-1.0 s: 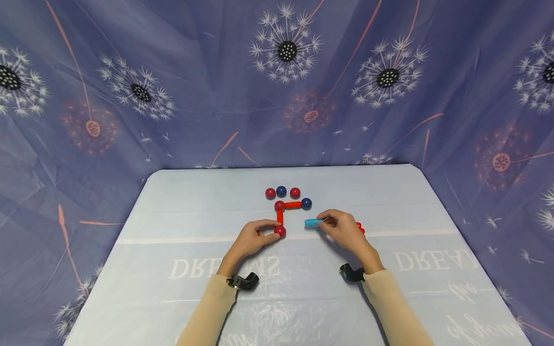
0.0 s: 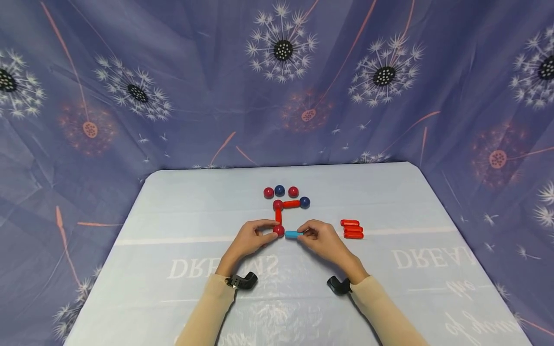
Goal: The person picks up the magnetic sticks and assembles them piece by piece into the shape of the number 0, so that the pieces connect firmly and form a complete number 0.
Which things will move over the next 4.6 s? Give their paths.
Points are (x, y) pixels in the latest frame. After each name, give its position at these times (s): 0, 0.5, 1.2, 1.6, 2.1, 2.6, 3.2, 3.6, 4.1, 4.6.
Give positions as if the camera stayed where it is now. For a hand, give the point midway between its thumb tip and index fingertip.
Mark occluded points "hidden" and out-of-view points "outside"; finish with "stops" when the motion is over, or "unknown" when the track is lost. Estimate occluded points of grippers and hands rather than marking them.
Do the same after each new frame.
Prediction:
light blue magnetic stick: (293, 235) (291, 234) (289, 241) (284, 244) (279, 246) stops
right hand: (299, 238) (298, 238) (295, 247) (287, 251) (282, 250) (286, 239) (293, 196) (294, 189) stops

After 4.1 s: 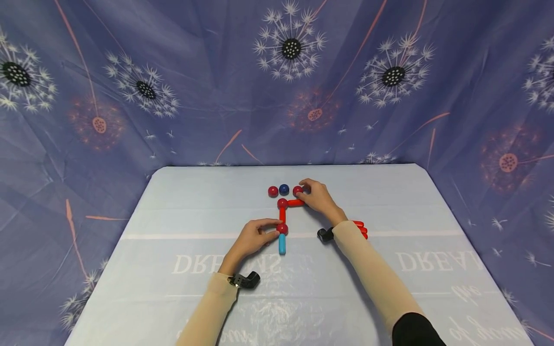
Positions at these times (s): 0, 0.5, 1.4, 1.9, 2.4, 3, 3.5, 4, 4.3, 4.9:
red magnetic ball: (298, 191) (298, 191) (309, 201) (296, 236) (286, 257) stops
right hand: (298, 190) (299, 190) (309, 203) (297, 239) (286, 261) (285, 266) (283, 265) (287, 265) (292, 257) (335, 225)

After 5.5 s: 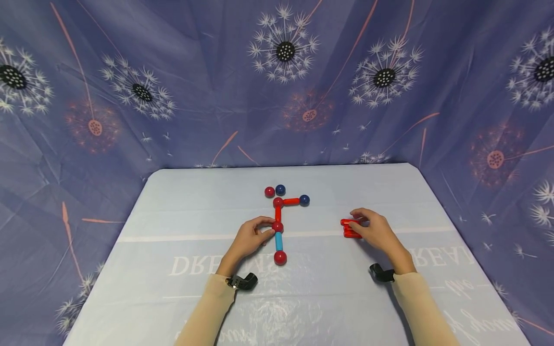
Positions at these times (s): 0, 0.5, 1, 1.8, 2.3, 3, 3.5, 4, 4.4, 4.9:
red magnetic stick: (350, 222) (350, 221) (350, 220) (347, 213) (336, 213) (316, 227) (305, 237) (299, 245) (299, 248) (297, 249)
left hand: (275, 229) (275, 228) (276, 224) (280, 244) (284, 251) stops
right hand: (352, 220) (355, 222) (355, 222) (352, 216) (342, 216) (320, 231) (310, 241) (303, 248) (303, 252) (302, 253)

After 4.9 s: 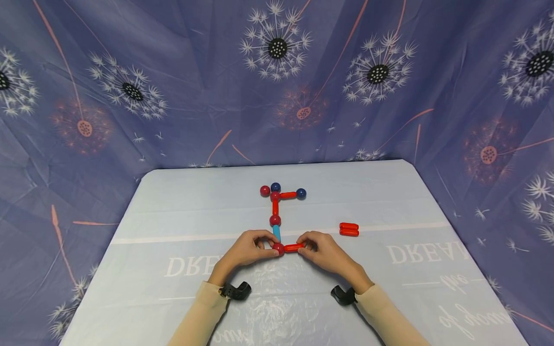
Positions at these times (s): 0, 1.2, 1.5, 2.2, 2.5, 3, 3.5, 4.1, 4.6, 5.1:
light blue magnetic stick: (277, 233) (277, 232) (276, 232) (277, 232) (276, 230) (277, 222) stops
magnetic stick and ball assembly: (275, 209) (275, 208) (275, 208) (276, 207) (276, 205) (276, 199) stops
red magnetic ball: (278, 249) (277, 249) (277, 248) (278, 248) (278, 246) (279, 237) (279, 233) stops
red magnetic stick: (293, 248) (293, 248) (293, 248) (293, 248) (294, 245) (294, 236) stops
dark blue magnetic ball: (275, 187) (275, 187) (275, 187) (277, 185) (282, 180) (290, 179) (301, 199) (309, 215) (310, 227) (309, 231)
left hand: (278, 251) (278, 251) (277, 251) (278, 249) (277, 247) (279, 238) (279, 234) stops
right hand: (298, 252) (281, 192) (278, 184) (277, 184) (281, 179) (291, 179) (303, 199) (311, 216) (313, 229) (311, 233)

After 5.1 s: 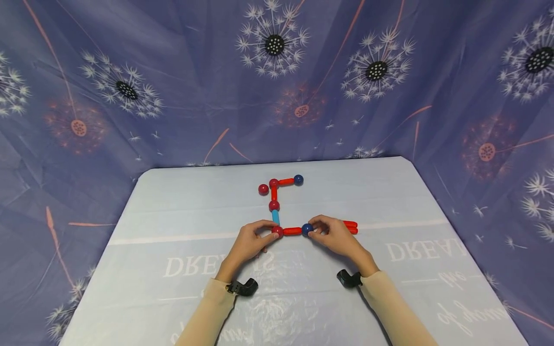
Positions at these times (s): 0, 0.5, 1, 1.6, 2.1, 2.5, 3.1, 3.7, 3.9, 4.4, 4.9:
red magnetic stick: (350, 224) (350, 224) (350, 224) (350, 224) (347, 221) (341, 211) (320, 210) (308, 210) (307, 209) (307, 210) (305, 214)
right hand: (310, 232) (310, 231) (329, 220) (350, 223) (349, 224) (341, 213) (320, 211) (308, 209) stops

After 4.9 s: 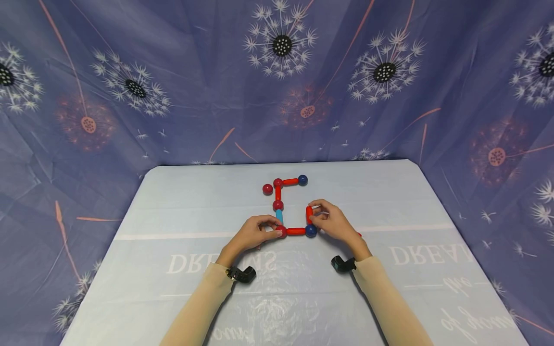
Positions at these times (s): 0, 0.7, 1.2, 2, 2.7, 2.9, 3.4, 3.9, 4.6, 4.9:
left hand: (281, 232) (282, 231) (281, 231) (271, 210) (264, 192) (263, 190) (263, 186) (268, 187) stops
right hand: (311, 213) (311, 223) (311, 232) stops

